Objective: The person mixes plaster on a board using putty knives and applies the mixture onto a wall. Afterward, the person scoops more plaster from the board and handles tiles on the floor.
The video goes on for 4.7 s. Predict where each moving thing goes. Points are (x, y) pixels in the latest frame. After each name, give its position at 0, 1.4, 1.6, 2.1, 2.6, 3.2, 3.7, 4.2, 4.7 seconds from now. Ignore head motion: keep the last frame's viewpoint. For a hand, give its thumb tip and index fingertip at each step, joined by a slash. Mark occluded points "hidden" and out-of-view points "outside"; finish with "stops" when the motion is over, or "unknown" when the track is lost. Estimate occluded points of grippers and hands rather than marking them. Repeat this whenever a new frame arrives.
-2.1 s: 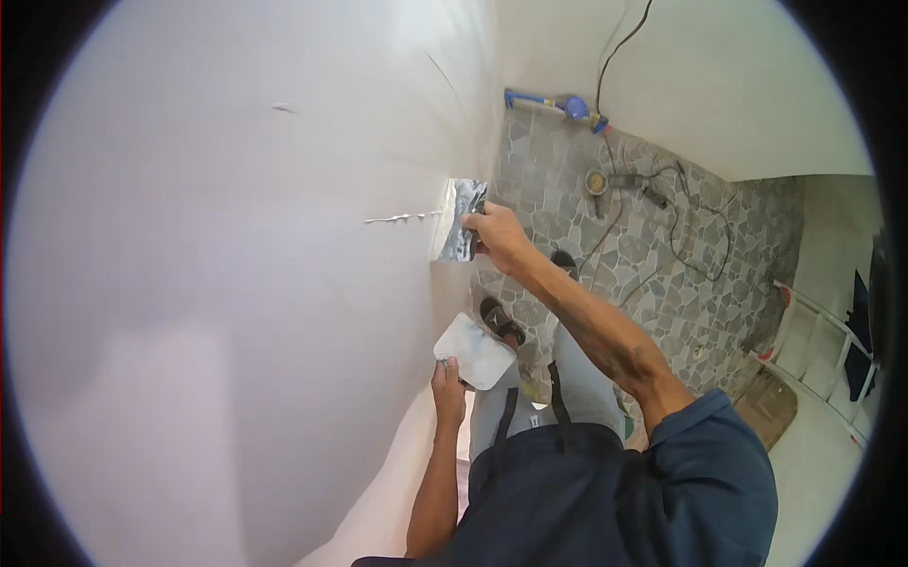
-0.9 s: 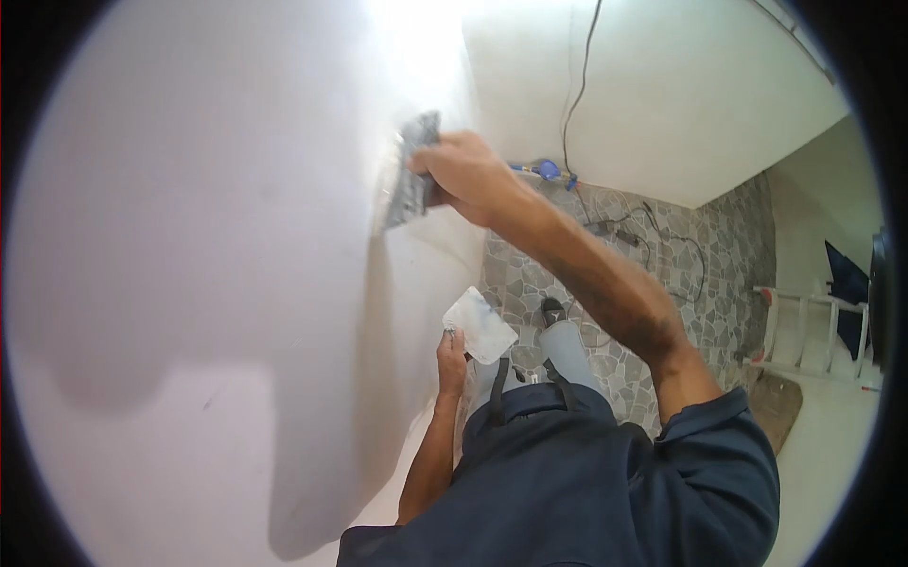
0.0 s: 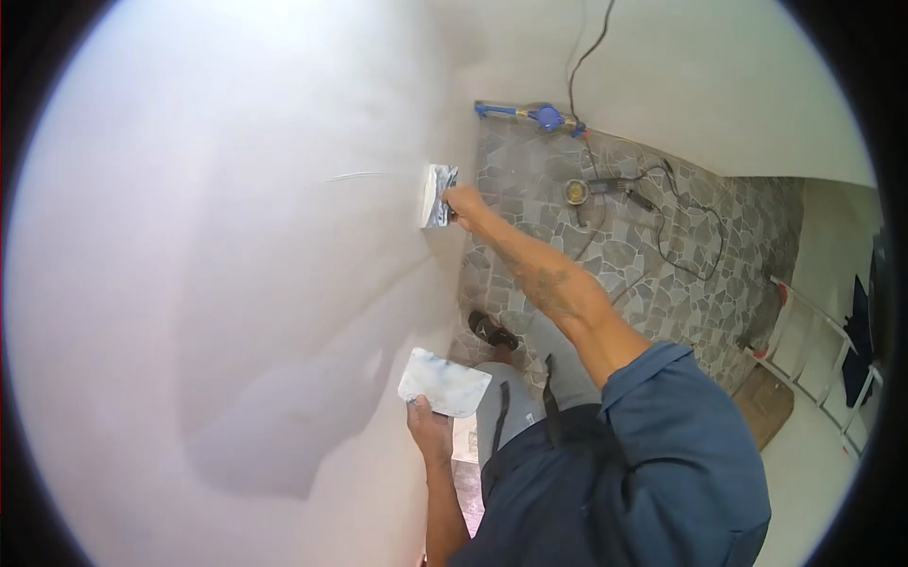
metal putty knife with black grip: (440, 196) (478, 68) (470, 56) (467, 53) (466, 44) (463, 44) (453, 85) (448, 165) (473, 49)
white plaster-coated scraper: (444, 384) (486, 296) (493, 272) (490, 243) stops
left hand: (422, 397)/(419, 377) (465, 303)/(464, 295) (473, 278)/(473, 273) (477, 250)/(479, 244) stops
right hand: (440, 198)/(437, 191) (484, 76)/(485, 82) (476, 61)/(479, 64) (472, 58)/(470, 53) (473, 47)/(467, 40) (467, 50)/(462, 44) (456, 96)/(451, 88) (463, 169)/(456, 157) (479, 58)/(477, 48)

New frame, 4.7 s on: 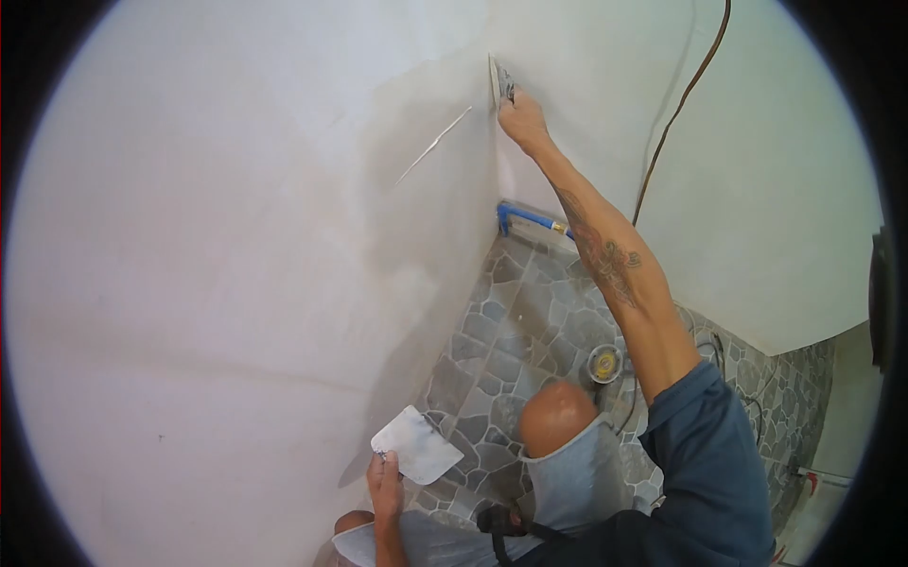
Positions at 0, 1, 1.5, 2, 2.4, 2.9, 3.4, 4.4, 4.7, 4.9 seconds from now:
metal putty knife with black grip: (501, 84) (517, 68) (472, 44) (446, 159) (496, 120) (330, 313) (459, 248) (437, 506) (507, 425) (504, 461)
white plaster-coated scraper: (417, 445) (417, 446) (419, 448) (419, 446) (418, 448) (420, 446) (414, 469) (397, 481) (387, 472) (384, 473)
left hand: (389, 453)/(396, 441) (391, 453)/(399, 442) (391, 454)/(401, 444) (391, 452)/(401, 441) (391, 454)/(395, 437) (392, 451)/(398, 436) (378, 465)/(391, 446) (360, 465)/(385, 443) (334, 455)/(362, 429) (334, 455)/(359, 430)
right hand: (506, 99)/(507, 88) (517, 73)/(523, 82) (478, 59)/(475, 55) (461, 179)/(445, 167) (500, 123)/(493, 123) (356, 337)/(351, 310) (509, 235)/(467, 208) (495, 520)/(417, 532) (566, 444)/(497, 447) (569, 468)/(489, 482)

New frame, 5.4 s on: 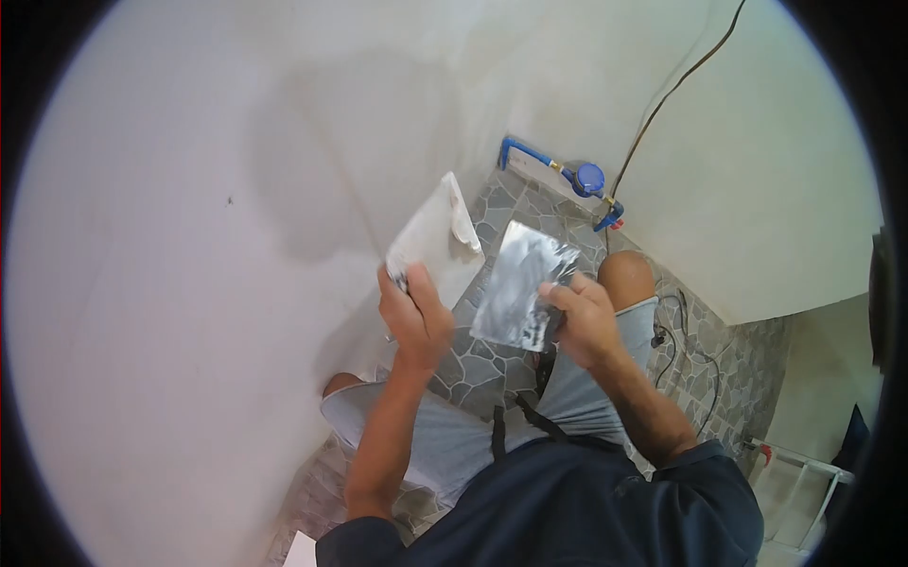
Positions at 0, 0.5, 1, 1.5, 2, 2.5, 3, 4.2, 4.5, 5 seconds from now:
metal putty knife with black grip: (522, 286) (514, 284) (508, 290) (523, 259) (507, 218) (522, 87) (512, 62) (332, 173) (513, 34) (328, 154)
white plaster-coated scraper: (436, 245) (482, 292) (449, 300) (424, 328) (437, 336) stops
left hand: (414, 268)/(409, 248) (477, 329)/(476, 294) (445, 334)/(449, 309) (410, 327)/(408, 321) (412, 321)/(417, 315) stops
right hand: (546, 285)/(536, 271) (532, 271)/(516, 262) (535, 274)/(514, 262) (550, 261)/(537, 244) (537, 224)/(521, 200) (544, 102)/(536, 79) (542, 61)/(525, 45) (379, 200)/(363, 143) (517, 28)/(510, 30) (394, 160)/(344, 124)

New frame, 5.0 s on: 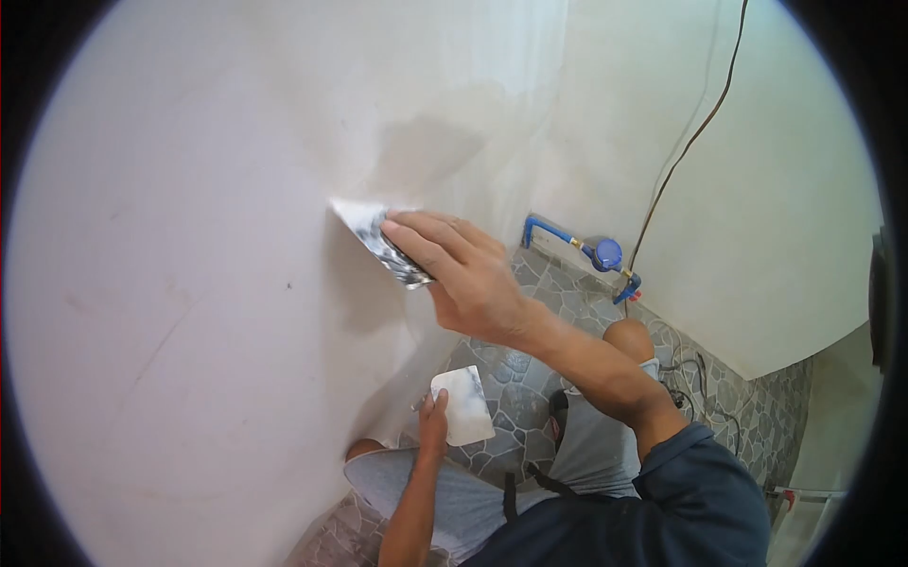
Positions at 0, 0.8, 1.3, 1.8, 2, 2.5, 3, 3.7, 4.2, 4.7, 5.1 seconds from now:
metal putty knife with black grip: (380, 242) (368, 247) (518, 143) (399, 270) (530, 130) (458, 188) (479, 161) (483, 170) (496, 182) (449, 287) (576, 157)
right hand: (437, 251)/(397, 218) (417, 270)/(382, 232) (520, 146)/(516, 147) (443, 302)/(416, 266) (536, 160)/(530, 143) (471, 216)/(466, 197) (474, 181)/(480, 168) (490, 182)/(486, 175) (495, 201)/(493, 196) (451, 301)/(448, 279) (584, 156)/(576, 154)

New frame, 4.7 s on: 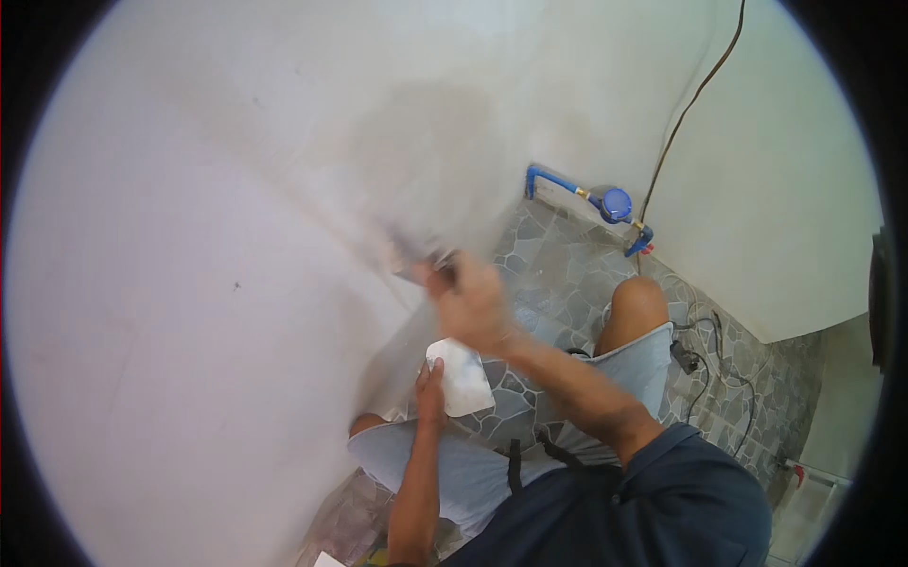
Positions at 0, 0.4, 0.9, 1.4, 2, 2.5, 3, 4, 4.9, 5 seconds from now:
metal putty knife with black grip: (418, 259) (569, 98) (582, 67) (578, 208) (595, 141) (605, 146) (588, 70) (550, 19) (549, 9) (544, 10)
white plaster-coated scraper: (461, 377) (451, 376) (463, 360) (513, 186) (516, 201) (514, 193) (507, 195) (486, 235) (483, 249) (482, 251)
left hand: (436, 362)/(440, 355) (430, 365)/(434, 358) (439, 348)/(444, 341) (503, 197)/(517, 203) (492, 170)/(504, 175) (495, 159)/(505, 170) (487, 162)/(495, 173) (463, 207)/(472, 213) (459, 224)/(471, 228) (459, 226)/(472, 229)
right hand: (422, 276)/(418, 250) (578, 97)/(569, 95) (601, 70)/(587, 62) (603, 233)/(579, 225) (619, 169)/(606, 137) (631, 172)/(611, 152) (602, 80)/(590, 75) (551, 35)/(550, 27) (553, 18)/(553, 17) (548, 19)/(548, 18)

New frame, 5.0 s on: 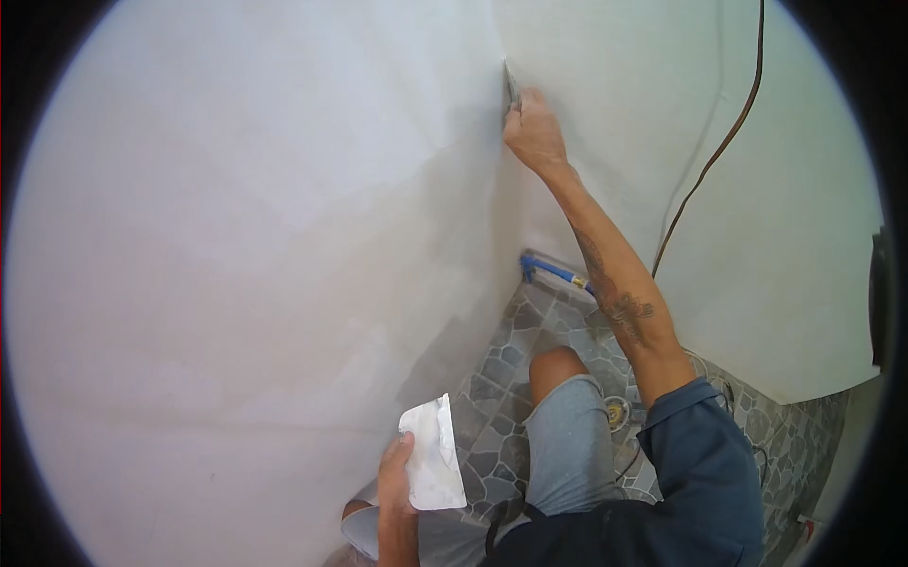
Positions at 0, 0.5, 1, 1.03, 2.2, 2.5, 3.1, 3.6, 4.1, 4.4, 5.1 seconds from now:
metal putty knife with black grip: (511, 86) (433, 164) (439, 140) (425, 166) (497, 150) (525, 90) (407, 323) (400, 347) (505, 407) (457, 474) (464, 481)
white plaster-coated scraper: (431, 455) (431, 455) (431, 457) (431, 457) (429, 455) (431, 458) (429, 461) (420, 464) (439, 439) (408, 455) (413, 467)
left hand: (406, 435)/(425, 425) (407, 438)/(424, 429) (405, 440)/(422, 430) (406, 439)/(422, 430) (403, 439)/(420, 427) (405, 439)/(424, 426) (403, 446)/(419, 431) (393, 454)/(403, 438) (412, 410)/(422, 395) (405, 431)/(424, 411) (387, 443)/(414, 428)
right hand: (516, 104)/(518, 97) (478, 183)/(465, 154) (457, 172)/(448, 131) (452, 194)/(439, 153) (509, 159)/(509, 151) (532, 108)/(530, 100) (444, 333)/(419, 312) (454, 374)/(414, 340) (536, 413)/(506, 435) (490, 478)/(446, 502) (499, 484)/(448, 512)

